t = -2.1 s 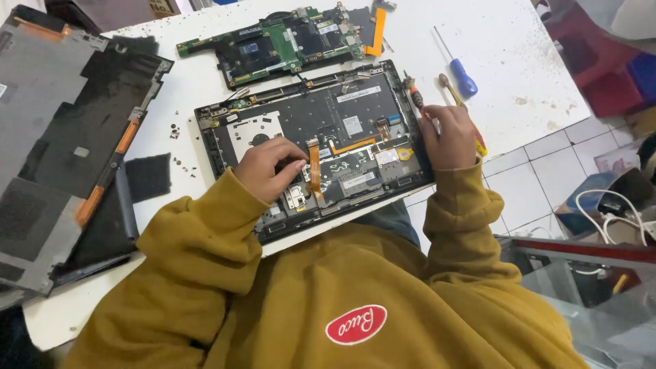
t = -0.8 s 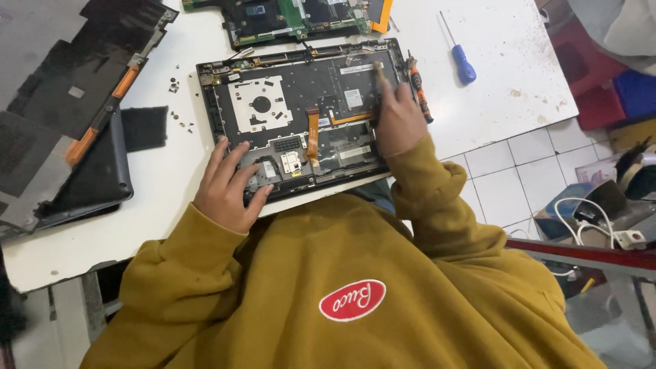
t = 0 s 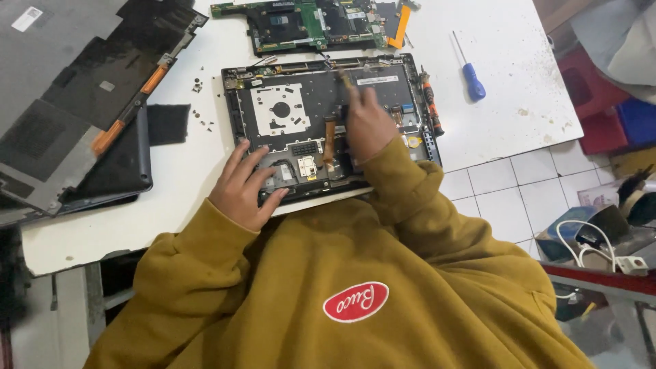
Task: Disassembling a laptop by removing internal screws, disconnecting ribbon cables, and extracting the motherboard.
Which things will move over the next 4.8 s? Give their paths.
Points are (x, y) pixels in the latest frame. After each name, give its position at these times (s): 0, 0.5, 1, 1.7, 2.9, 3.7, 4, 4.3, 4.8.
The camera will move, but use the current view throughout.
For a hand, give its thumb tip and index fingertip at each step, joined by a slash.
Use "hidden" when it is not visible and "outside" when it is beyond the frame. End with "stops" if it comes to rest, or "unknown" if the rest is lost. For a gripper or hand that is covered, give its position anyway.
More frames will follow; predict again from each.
yellow toothbrush: (351, 90) (386, 90) (409, 92) (392, 87) (300, 118) (289, 90) (303, 92) (312, 110) (319, 132)
left hand: (287, 189)/(272, 170) (289, 196)/(275, 174) stops
right hand: (360, 115)/(352, 97) (393, 115)/(389, 94) (416, 120)/(408, 81) (398, 116)/(391, 87) (323, 139)/(307, 123) (304, 115)/(291, 93) (317, 118)/(306, 95) (326, 134)/(310, 111) (328, 149)/(317, 132)

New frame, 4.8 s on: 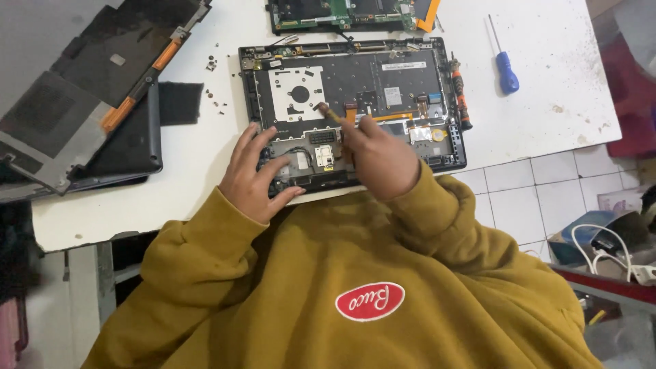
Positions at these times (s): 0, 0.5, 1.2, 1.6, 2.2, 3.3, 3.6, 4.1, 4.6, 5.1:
yellow toothbrush: (337, 120) (385, 108) (448, 90) (476, 80) (489, 34) (462, 82) stops
orange and black screwdriver: (461, 94) (461, 94) (461, 94) (479, 73) (493, 49) (485, 82) stops
right hand: (346, 139)/(335, 119) (401, 135)/(391, 112) (452, 117)/(456, 92) (478, 97)/(481, 77) (488, 54)/(494, 36) (444, 107)/(451, 100) (448, 109)/(454, 100) (448, 105)/(455, 97) (444, 103)/(454, 94) (461, 73)/(482, 35)

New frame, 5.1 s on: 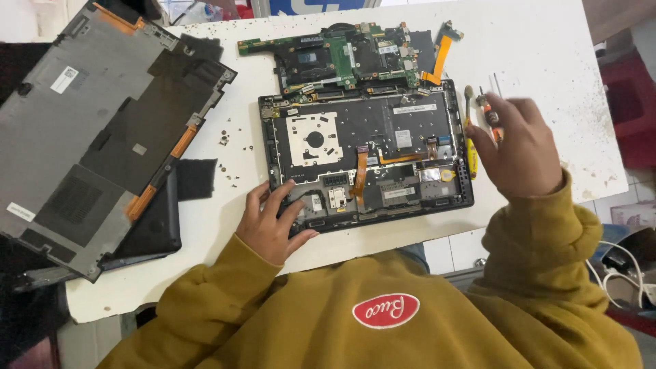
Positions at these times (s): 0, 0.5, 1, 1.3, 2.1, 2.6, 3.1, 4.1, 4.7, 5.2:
green laptop motherboard: (341, 58) (344, 60) (342, 59) (343, 59) (359, 46) (354, 155) (358, 152) (407, 146) (386, 138) (384, 135)
left hand: (321, 233)/(300, 202) (318, 234)/(300, 205) (318, 233)/(300, 205) (317, 231)/(299, 205) (317, 231)/(302, 203) (300, 218)/(283, 193) (230, 164)/(225, 147) (285, 114)/(296, 102) (279, 111)/(284, 102) (279, 113)/(287, 101)
right hand: (469, 129)/(490, 95) (344, 97)/(334, 23) (349, 97)/(330, 27) (352, 95)/(331, 27) (364, 103)/(356, 13) (366, 194)/(345, 137) (373, 191)/(351, 129) (408, 191)/(404, 126) (389, 181)/(382, 126) (387, 178)/(379, 125)

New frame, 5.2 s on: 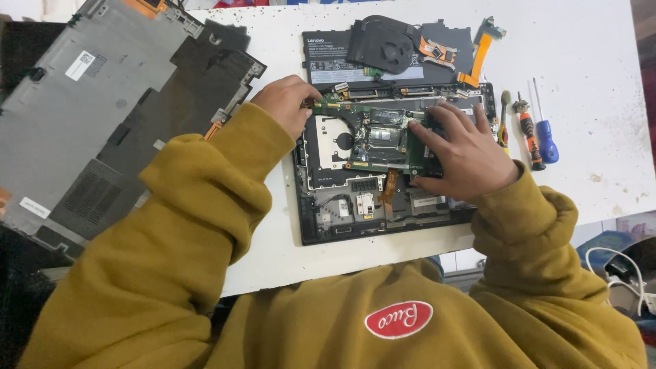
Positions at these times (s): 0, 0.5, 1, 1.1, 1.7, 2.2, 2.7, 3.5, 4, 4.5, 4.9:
green laptop motherboard: (414, 138) (416, 138) (416, 137) (412, 137) (401, 133) (408, 130) (414, 128) (411, 130) stops
left hand: (307, 110)/(314, 97) (309, 109)/(318, 94) (308, 111)/(319, 98) (309, 114)/(320, 100) (298, 122)/(314, 114) (289, 120)/(307, 108) (285, 120)/(309, 110) (286, 133)/(316, 111) (290, 130)/(316, 112) (293, 137)/(316, 114) (294, 134)/(316, 114)
right hand: (415, 184)/(411, 128) (420, 184)/(415, 124) (416, 182)/(412, 123) (413, 182)/(408, 124) (403, 177)/(397, 120) (415, 175)/(406, 117) (421, 171)/(411, 110) (423, 173)/(409, 114) (422, 172)/(409, 112) (418, 169)/(405, 117) (405, 162)/(396, 114)

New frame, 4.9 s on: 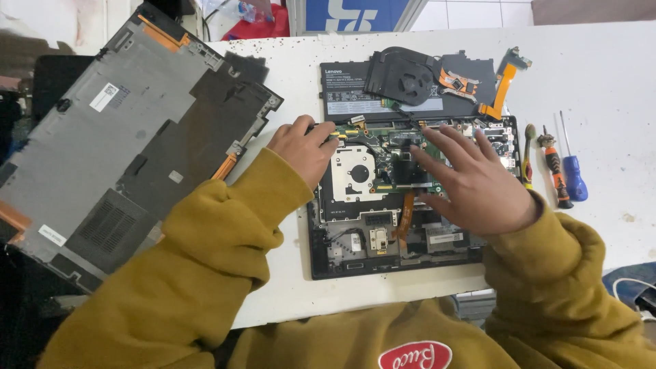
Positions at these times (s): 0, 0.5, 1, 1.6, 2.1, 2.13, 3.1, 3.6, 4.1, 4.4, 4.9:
left hand: (308, 163)/(331, 145) (315, 160)/(334, 148) (321, 150)/(330, 145) (324, 150)/(327, 148) (318, 137)/(328, 142) stops
right hand: (421, 199)/(413, 149) (372, 166)/(370, 136) (372, 163)/(372, 134) (373, 160)/(376, 135) (373, 158)/(380, 132) (373, 158)/(381, 132) (373, 158)/(391, 135) (382, 154)/(401, 132) (370, 151)/(393, 137) (376, 146)/(396, 138) (375, 143)/(392, 133)

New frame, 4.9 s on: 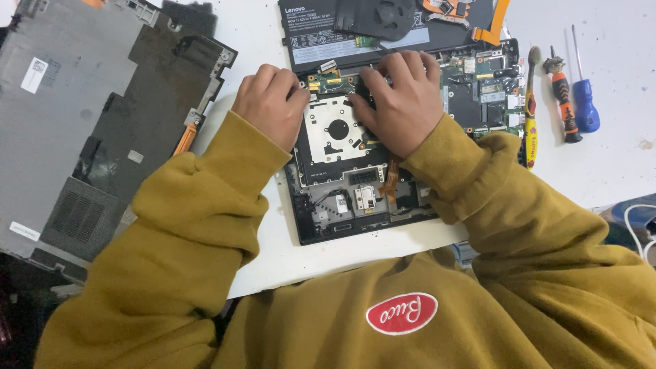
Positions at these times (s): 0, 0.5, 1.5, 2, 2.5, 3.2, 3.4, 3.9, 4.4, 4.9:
left hand: (286, 98)/(297, 104) (287, 96)/(295, 104) (291, 94)/(298, 101) (287, 95)/(293, 104) (288, 91)/(301, 89) (292, 101)/(308, 91) (294, 100)/(311, 94) (303, 101)/(312, 94) (330, 110)/(333, 93) (397, 159)/(408, 78)
right hand: (351, 92)/(368, 79) (352, 90)/(355, 77) (353, 89)/(353, 82) (346, 89)/(343, 79) (346, 105)/(355, 84) (458, 82)/(477, 42) (473, 144)/(485, 64) (479, 136)/(477, 70) (475, 138)/(474, 74) (484, 149)/(492, 80)

